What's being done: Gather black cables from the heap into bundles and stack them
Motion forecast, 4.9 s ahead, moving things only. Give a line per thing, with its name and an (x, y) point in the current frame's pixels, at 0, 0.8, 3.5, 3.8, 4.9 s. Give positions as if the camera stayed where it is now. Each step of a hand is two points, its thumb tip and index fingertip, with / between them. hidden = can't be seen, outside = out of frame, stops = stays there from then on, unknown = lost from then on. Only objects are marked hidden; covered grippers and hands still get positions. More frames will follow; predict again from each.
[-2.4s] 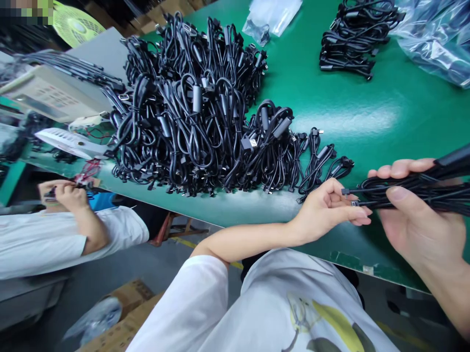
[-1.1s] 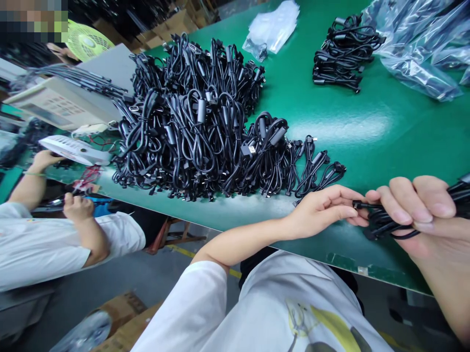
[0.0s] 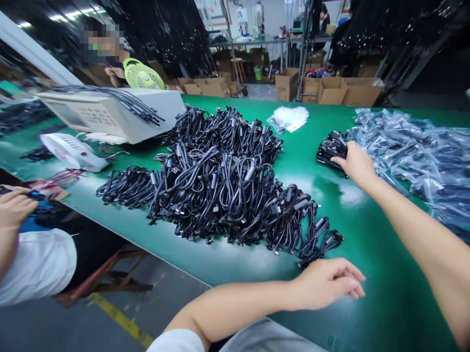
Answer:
bundle of black cables: (319, 242) (319, 242) (362, 273) (357, 268) (361, 260)
left hand: (362, 288)/(366, 283) (351, 277)/(358, 274) (344, 257)/(338, 236) (346, 255)/(332, 239) (340, 245)/(330, 229)
right hand: (331, 159)/(343, 150) (339, 233)/(346, 244) unknown

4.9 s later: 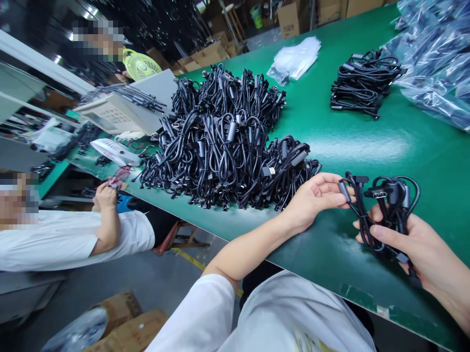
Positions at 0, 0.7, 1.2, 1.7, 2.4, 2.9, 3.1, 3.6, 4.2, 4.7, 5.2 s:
bundle of black cables: (383, 215) (384, 218) (387, 221) (391, 213) (397, 218) (384, 220) (387, 222) (385, 220) (374, 219) (448, 210) (445, 211)
left hand: (351, 199)/(342, 182) (352, 198)/(345, 183) (352, 200)/(345, 184) (353, 202)/(354, 180) (348, 196)/(361, 179) (347, 192)/(361, 179) (349, 195)/(361, 181) (349, 198)/(362, 182) (355, 200)/(367, 188) (378, 234)/(374, 246) (371, 227)/(376, 246)

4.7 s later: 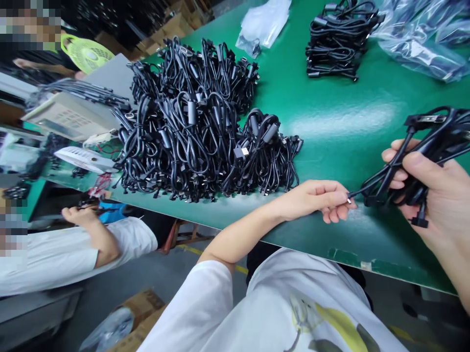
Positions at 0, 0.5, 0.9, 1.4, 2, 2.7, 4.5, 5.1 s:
bundle of black cables: (419, 161) (416, 162) (423, 167) (426, 168) (425, 163) (420, 182) (429, 181) (383, 167)
left hand: (352, 196)/(352, 209) (346, 191)/(354, 209) (346, 190)/(354, 205) (346, 189)/(353, 201) (364, 210)/(365, 218) (361, 211)/(356, 200) (372, 223)/(359, 217) (354, 213)/(332, 183)
right hand: (399, 155)/(396, 144) (394, 157)/(386, 151) (402, 174)/(403, 154) (399, 177)/(392, 153) (399, 167)/(403, 150) (396, 186)/(411, 170) (380, 176)/(387, 161) (355, 183)/(359, 174)

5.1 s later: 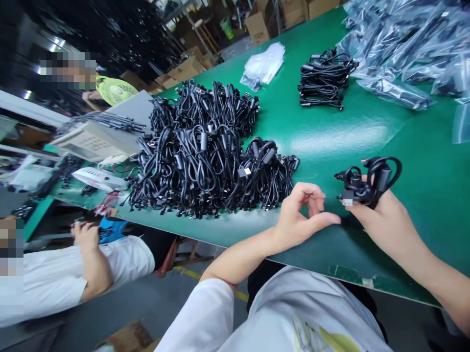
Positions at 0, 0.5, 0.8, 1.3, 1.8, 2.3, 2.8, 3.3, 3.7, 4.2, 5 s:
bundle of black cables: (367, 183) (344, 194) (347, 195) (347, 194) (349, 202) (347, 202) (342, 207) (350, 207) (357, 201) (350, 209) (320, 79)
left hand: (342, 225)/(323, 199) (347, 224)/(335, 202) (341, 216)/(337, 205) (342, 217)/(337, 205) (328, 197)/(329, 185) (331, 201)/(334, 187) (323, 191)/(327, 182) (318, 204)/(321, 182) (314, 194)/(324, 181) (317, 198)/(309, 202) (310, 188)/(324, 178)
right hand: (345, 198)/(349, 189) (349, 204)/(351, 186) (344, 205)/(348, 191) (344, 206)/(350, 194) (333, 221)/(329, 202) (331, 218)/(331, 207) (327, 222)/(327, 214) (337, 214)/(329, 209) (339, 214)/(332, 202) (336, 219)/(327, 218) (304, 75)/(324, 56)

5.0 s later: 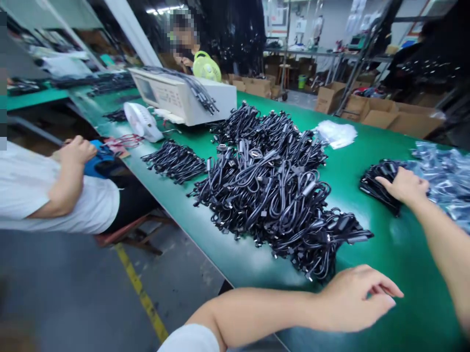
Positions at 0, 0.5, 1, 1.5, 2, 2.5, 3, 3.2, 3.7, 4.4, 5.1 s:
coiled black cable: hidden hidden hidden hidden (357, 252) (370, 280) (461, 327) (444, 312) (452, 318) (408, 314) (419, 321)
coiled black cable: hidden hidden hidden hidden (348, 257) (364, 286) (429, 334) (431, 329) (432, 310) stops
coiled black cable: hidden hidden hidden hidden (333, 267) (352, 290) (411, 319) (400, 327) (396, 339) stops
left hand: (396, 304)/(402, 297) (387, 296)/(401, 282) (316, 221)/(286, 179) (314, 266)/(307, 229) (328, 289)/(337, 260) (354, 303)/(362, 277) (423, 347)/(403, 285) (437, 328)/(417, 289) (434, 332)/(411, 295) (418, 308)/(384, 273) (423, 312)/(398, 280)
right hand: (377, 173)/(397, 170) (367, 256)/(360, 253) (342, 281)/(336, 266) (331, 266)/(333, 246) (339, 262)/(331, 250) (357, 275)/(352, 270) (422, 340)/(409, 301) (426, 331)/(412, 297) (434, 334)/(429, 309) (396, 327)/(406, 299) (403, 327)/(393, 311)

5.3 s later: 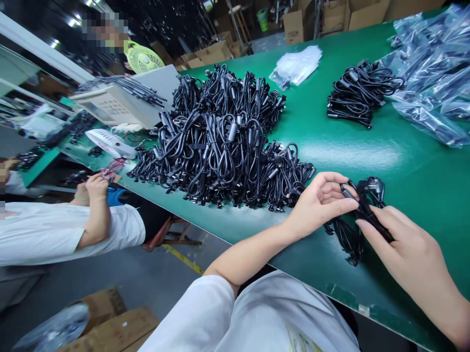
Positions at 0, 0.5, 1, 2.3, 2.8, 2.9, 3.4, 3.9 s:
coiled black cable: (369, 212) (362, 212) (365, 212) (441, 208) outside outside (431, 239) (397, 246)
coiled black cable: (375, 193) (375, 193) (375, 193) (375, 193) (375, 193) (375, 193) (375, 193) (379, 205)
coiled black cable: (347, 238) (347, 238) (347, 238) (347, 238) (347, 238) (347, 238) (358, 234) (352, 230)
left hand: (361, 204)/(344, 183) (359, 205)/(340, 185) (359, 205)/(354, 186) (381, 229)/(379, 240) (372, 223)/(376, 227) (367, 226)/(369, 230) (367, 227)/(364, 224) (362, 206)/(355, 196)
right hand: (359, 224)/(358, 213) (361, 228)/(362, 205) (365, 225)/(363, 205) (434, 202)/(432, 203) (455, 209)/(459, 201) unknown

